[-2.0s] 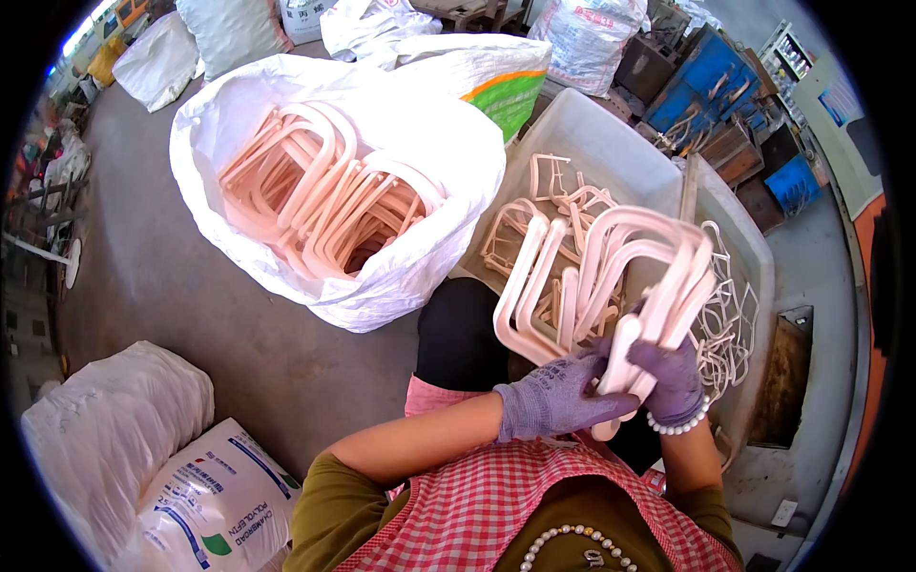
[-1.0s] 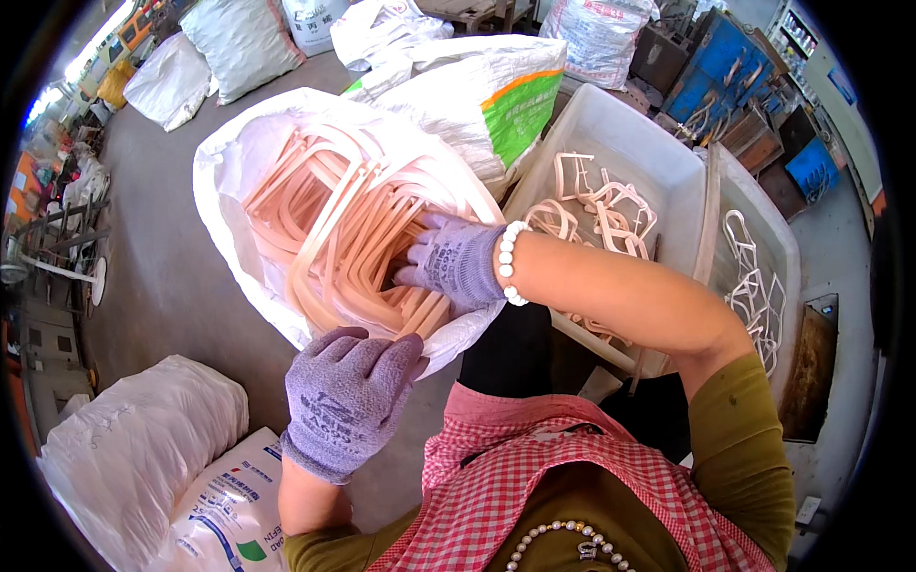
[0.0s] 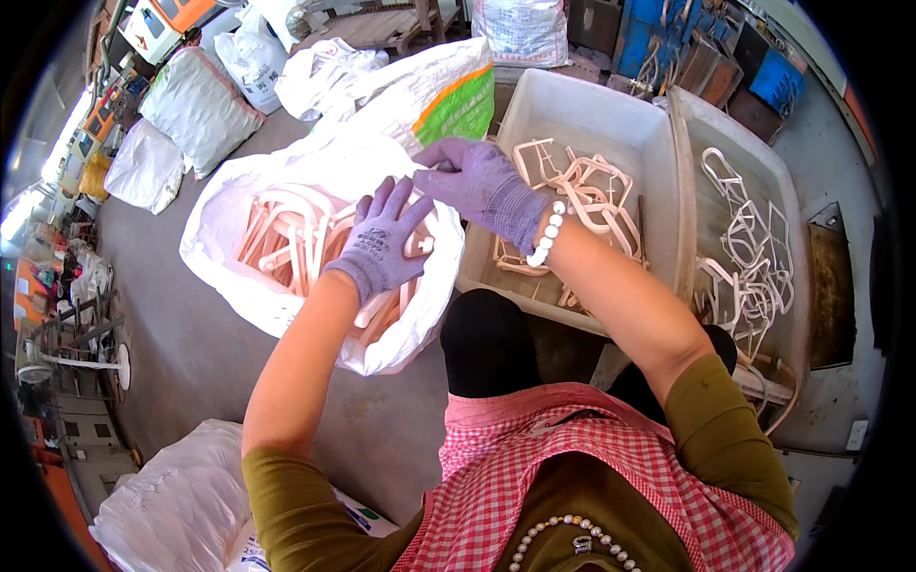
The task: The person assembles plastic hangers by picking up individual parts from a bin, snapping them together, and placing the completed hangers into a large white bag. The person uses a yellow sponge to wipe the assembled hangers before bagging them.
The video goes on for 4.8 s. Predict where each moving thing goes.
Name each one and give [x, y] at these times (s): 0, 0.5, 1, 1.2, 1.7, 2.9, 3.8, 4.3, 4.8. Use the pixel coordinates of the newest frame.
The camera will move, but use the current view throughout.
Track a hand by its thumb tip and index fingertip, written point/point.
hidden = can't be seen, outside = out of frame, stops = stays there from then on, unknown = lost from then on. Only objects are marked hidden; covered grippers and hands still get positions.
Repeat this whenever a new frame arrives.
pair of purple work gloves: hidden hidden [604, 251] [629, 258] [639, 262] [628, 286] [610, 296] [607, 264] [583, 305]
left hand: [424, 256]/[429, 200] [501, 162]/[487, 144] [608, 189]/[587, 203] [642, 198]/[620, 210] [622, 203]/[606, 209] [632, 222]/[607, 236] [616, 240]/[594, 245] [616, 227]/[604, 233] [634, 280]/[636, 253]
right hand: [427, 171]/[428, 165] [593, 148]/[511, 160] [625, 216]/[602, 195] [655, 234]/[635, 204] [698, 256]/[662, 233] [667, 280]/[635, 245] [606, 291]/[603, 256] [658, 283]/[660, 251] [616, 237]/[613, 249]

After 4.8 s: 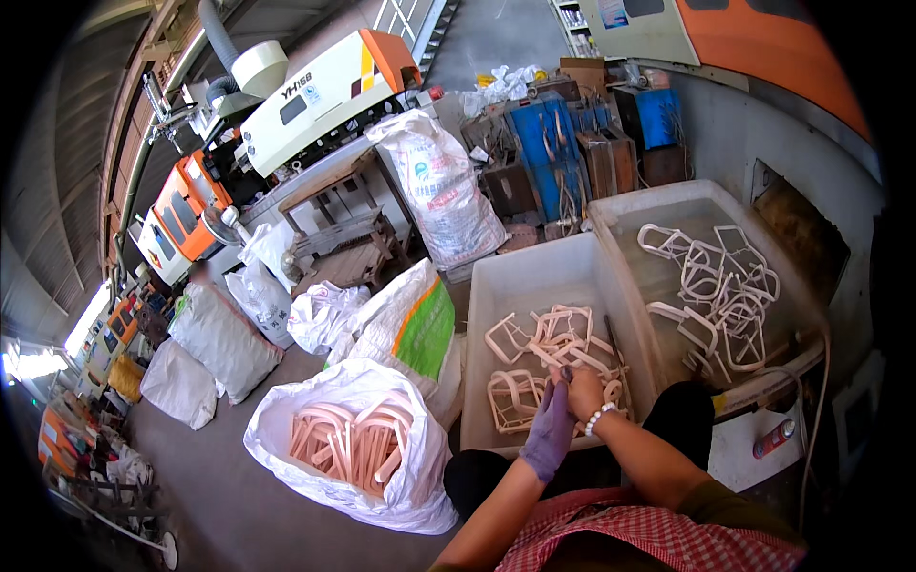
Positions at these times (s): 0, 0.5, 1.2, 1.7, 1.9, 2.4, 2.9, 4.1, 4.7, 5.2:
pair of purple work gloves: [551, 426] [622, 355] [570, 529] [672, 461] [680, 454] [601, 529] [698, 461] [696, 518] [674, 538] [654, 521]
left hand: [577, 389]/[576, 369] [585, 514]/[596, 488] [571, 505]/[580, 496] [585, 510]/[594, 495] [591, 505]/[596, 489] [590, 501]/[593, 490] [619, 505]/[624, 497] [625, 523]/[641, 502] [606, 491]/[616, 483] [607, 490]/[615, 479]
right hand: [554, 367]/[564, 375] [640, 308]/[643, 321] [585, 544]/[581, 538] [695, 456]/[671, 448] [704, 452]/[677, 443] [633, 513]/[631, 523] [726, 452]/[701, 447] [722, 510]/[696, 523] [704, 518]/[683, 525] [672, 504]/[665, 516]

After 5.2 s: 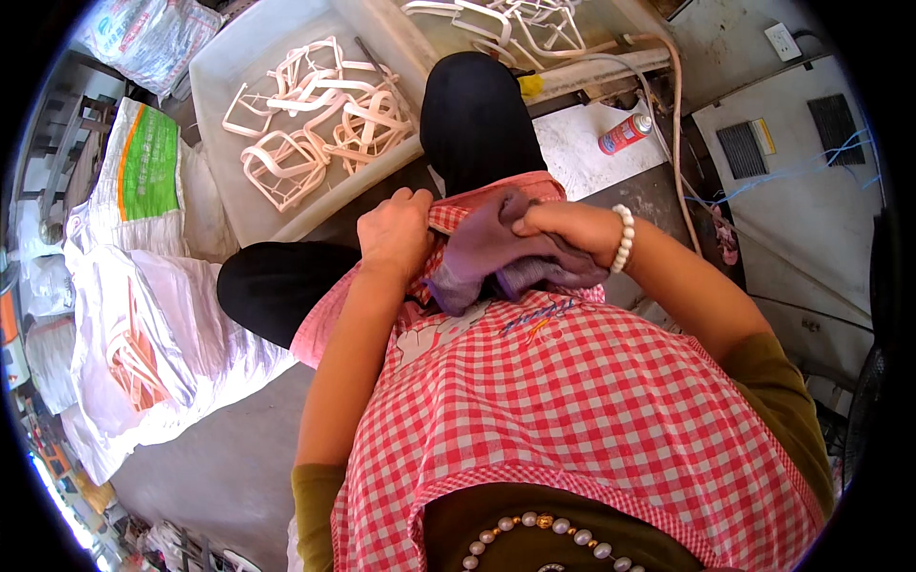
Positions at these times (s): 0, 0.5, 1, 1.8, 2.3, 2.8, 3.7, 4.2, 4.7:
pair of purple work gloves: [501, 253] [479, 274] [403, 312] hidden hidden hidden hidden hidden hidden
left hand: [418, 228]/[421, 211] [418, 228]/[421, 214] [394, 252]/[388, 241] [351, 169]/[350, 160] [408, 282]/[402, 282] [383, 271]/[387, 289] [421, 297]/[400, 279] [445, 255]/[427, 218] [429, 253]/[411, 216]
right hand: [517, 224]/[514, 243] [488, 235]/[484, 247] [442, 301]/[432, 287] [423, 291]/[427, 285] [439, 293]/[445, 288] [438, 293]/[440, 288] [438, 304]/[446, 299] [465, 250]/[473, 228] [452, 249]/[458, 242]

